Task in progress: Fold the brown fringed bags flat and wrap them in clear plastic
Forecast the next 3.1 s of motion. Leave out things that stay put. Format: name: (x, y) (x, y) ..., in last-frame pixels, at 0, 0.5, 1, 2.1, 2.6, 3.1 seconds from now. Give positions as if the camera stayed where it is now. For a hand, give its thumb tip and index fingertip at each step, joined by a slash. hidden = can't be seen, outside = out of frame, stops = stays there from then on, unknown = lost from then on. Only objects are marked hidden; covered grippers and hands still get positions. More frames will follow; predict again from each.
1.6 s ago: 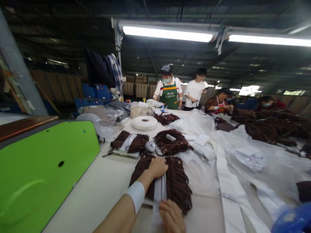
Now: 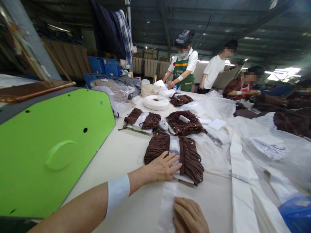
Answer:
clear plastic strip: (172, 178) (171, 183) (173, 181) (174, 180) (175, 159) (174, 152)
left hand: (174, 179)/(181, 165) (174, 179)/(181, 164) (175, 178)/(182, 164) (174, 174)/(181, 169) (172, 183)/(178, 176) (168, 167)/(172, 156)
right hand: (178, 214)/(174, 205) (177, 218)/(171, 212) (179, 216)/(172, 213) (178, 218)/(171, 213) (187, 179)/(180, 177) (177, 153)/(176, 155)

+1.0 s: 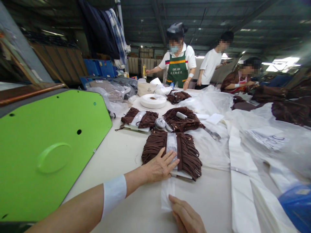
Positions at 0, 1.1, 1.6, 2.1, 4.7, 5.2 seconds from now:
clear plastic strip: (170, 178) (171, 177) (171, 156) (171, 149) hidden hidden
left hand: (172, 175)/(179, 161) (171, 171)/(178, 166) (169, 180)/(175, 173) (165, 165)/(169, 153) unknown
right hand: (176, 213)/(169, 210) (175, 214)/(168, 210) (182, 175)/(175, 173) (174, 150)/(172, 152) outside/(310, 215) outside

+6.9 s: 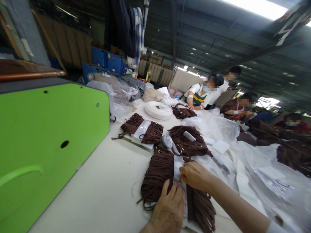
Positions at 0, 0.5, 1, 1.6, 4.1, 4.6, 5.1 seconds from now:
left hand: (186, 204)/(184, 193) (182, 199)/(183, 193) stops
right hand: (182, 178)/(183, 178) (182, 185)/(186, 177) (188, 173)/(183, 171) (185, 177)/(182, 174) unknown

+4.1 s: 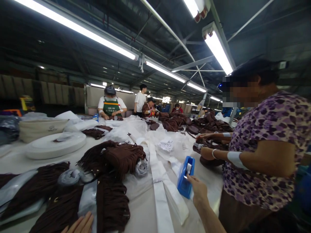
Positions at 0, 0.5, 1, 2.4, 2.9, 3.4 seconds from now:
brown fringed bag: (87, 206) (87, 206) (87, 206) (87, 206) (87, 206) (86, 216)
clear plastic strip: hidden hidden (82, 205) (84, 200) (84, 194) (83, 207)

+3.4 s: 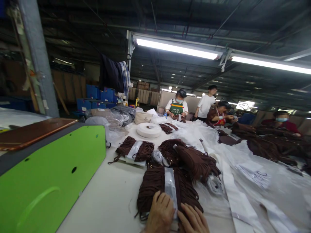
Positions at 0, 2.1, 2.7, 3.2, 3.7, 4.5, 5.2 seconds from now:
brown fringed bag: (169, 193) (166, 229) (166, 228) (164, 218) (165, 217) (166, 220) outside
clear plastic strip: (170, 185) (169, 227) outside stops
right hand: (184, 218)/(177, 209) (173, 223)/(170, 204) (154, 199)/(152, 199) (155, 202)/(154, 202) (156, 202)/(155, 202) (157, 199)/(156, 201) (178, 188)/(176, 189)

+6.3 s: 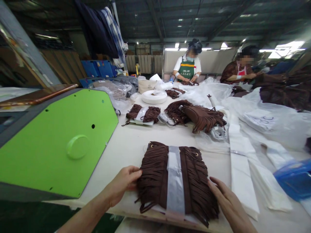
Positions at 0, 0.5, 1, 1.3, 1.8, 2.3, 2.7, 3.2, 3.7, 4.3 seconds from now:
brown fringed bag: (175, 180) (174, 171) (156, 132) (143, 99) (142, 108) (145, 109) (142, 106) (141, 106) (141, 106) hidden
clear plastic strip: (175, 180) (174, 170) (159, 135) (144, 102) (141, 109) (144, 110) (144, 103) (141, 105) (141, 105) hidden
brown fringed bag: (203, 118) (203, 118) (203, 118) (203, 118) (203, 118) (203, 118) (205, 112) (213, 102) (180, 136) (163, 108)
left hand: (144, 169)/(144, 172) (150, 165)/(157, 170) (138, 131)/(144, 132) (133, 96)/(132, 97) (132, 106)/(129, 105) (148, 109)/(148, 105) (150, 111)/(151, 105) (167, 112)/(171, 101) (189, 117)/(187, 109) (166, 74)/(166, 73)
right hand: (209, 179)/(207, 177) (201, 169)/(194, 165) (180, 134)/(180, 133) (158, 97)/(160, 98) (153, 108)/(155, 109) (152, 109)/(154, 109) (191, 118)/(191, 105) (222, 89)/(221, 90) (194, 111)/(194, 110) (206, 133)/(211, 121)

